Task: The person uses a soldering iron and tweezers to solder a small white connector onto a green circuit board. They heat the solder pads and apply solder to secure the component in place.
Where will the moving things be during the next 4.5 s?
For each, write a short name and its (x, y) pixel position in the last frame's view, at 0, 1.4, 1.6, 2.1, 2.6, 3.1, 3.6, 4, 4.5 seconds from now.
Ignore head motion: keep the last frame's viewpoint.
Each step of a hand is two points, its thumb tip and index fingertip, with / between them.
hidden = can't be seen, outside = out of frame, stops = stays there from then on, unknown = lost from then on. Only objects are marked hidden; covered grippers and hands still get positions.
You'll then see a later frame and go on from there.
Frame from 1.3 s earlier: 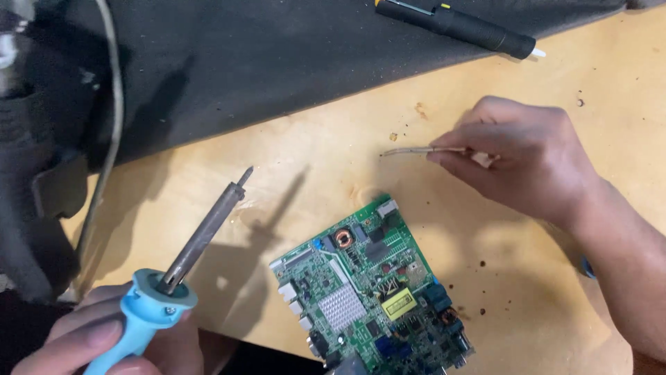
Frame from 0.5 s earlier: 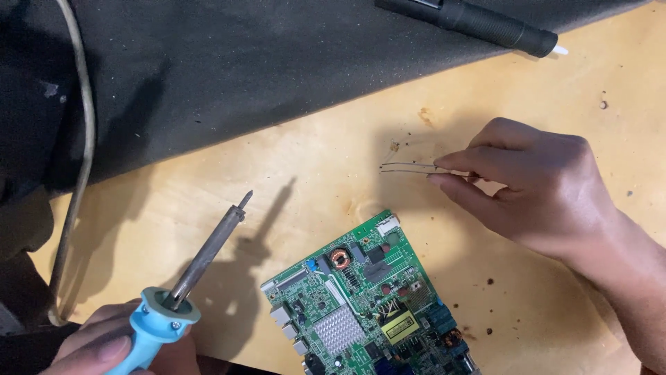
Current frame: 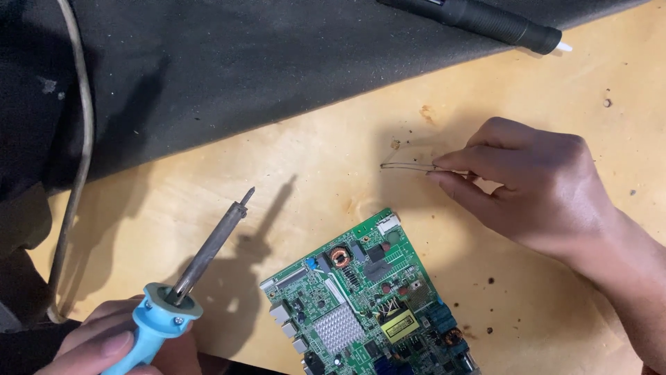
blue-handled soldering iron: (165, 315) (240, 249) (249, 242) (265, 254) (243, 253) (268, 248) (275, 248) (279, 257) (223, 282)
curved metal tweezers: (434, 168) (392, 230) (392, 229) (404, 200) (417, 186) (414, 184) (415, 185) (416, 183) (408, 217)
left hand: (149, 370)/(124, 335) (200, 214)/(202, 236) (216, 215)/(214, 230) (225, 258)/(225, 252) (193, 268)/(184, 253) (238, 270)/(225, 251) (245, 270)/(233, 251) (250, 276)/(241, 259) (164, 279)/(178, 295)
right hand: (442, 173)/(442, 171) (410, 230)/(405, 224) (413, 230)/(402, 224) (418, 205)/(418, 194) (428, 193)/(432, 205) (425, 189)/(429, 207) (423, 190)/(438, 210) (424, 189)/(435, 207) (420, 226)/(417, 213)

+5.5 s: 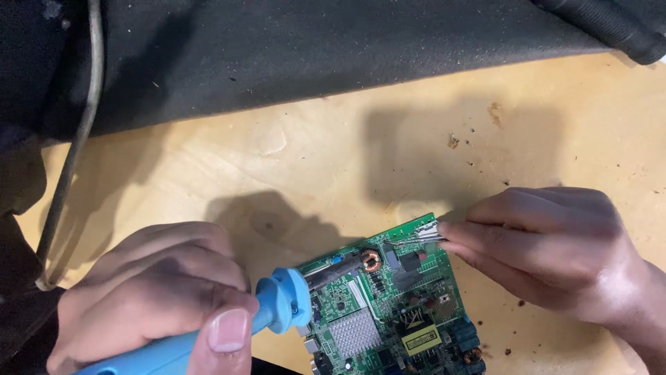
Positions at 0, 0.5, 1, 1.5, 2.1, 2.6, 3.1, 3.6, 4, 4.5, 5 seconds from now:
blue-handled soldering iron: (281, 300) (305, 293) (311, 290) (318, 285) stops
left hand: (235, 299)/(244, 306) (285, 290)/(280, 304) (295, 290)/(287, 298) (306, 284)/(295, 303) (308, 284)/(294, 302) (308, 285)/(295, 301) (308, 282)/(294, 300) (309, 284)/(294, 300) (308, 282)/(296, 300) (310, 281)/(292, 299) (309, 280)/(291, 304)

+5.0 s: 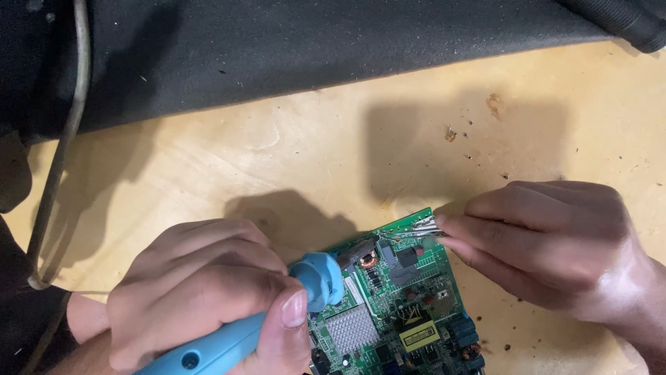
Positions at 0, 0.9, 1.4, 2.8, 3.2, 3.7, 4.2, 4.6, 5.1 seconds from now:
left hand: (303, 279)/(285, 303) (304, 281)/(288, 297) (301, 285)/(286, 300) (299, 286)/(283, 306) (291, 288)/(285, 300) (304, 282)/(294, 297) (308, 278)/(296, 292) (303, 278)/(292, 294) (288, 282)/(280, 298)

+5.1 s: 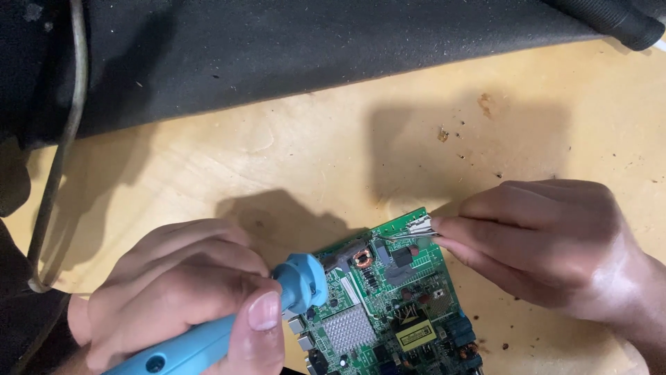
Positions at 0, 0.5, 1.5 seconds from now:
left hand: (277, 281)/(271, 297) (288, 277)/(279, 304) (291, 276)/(279, 299)

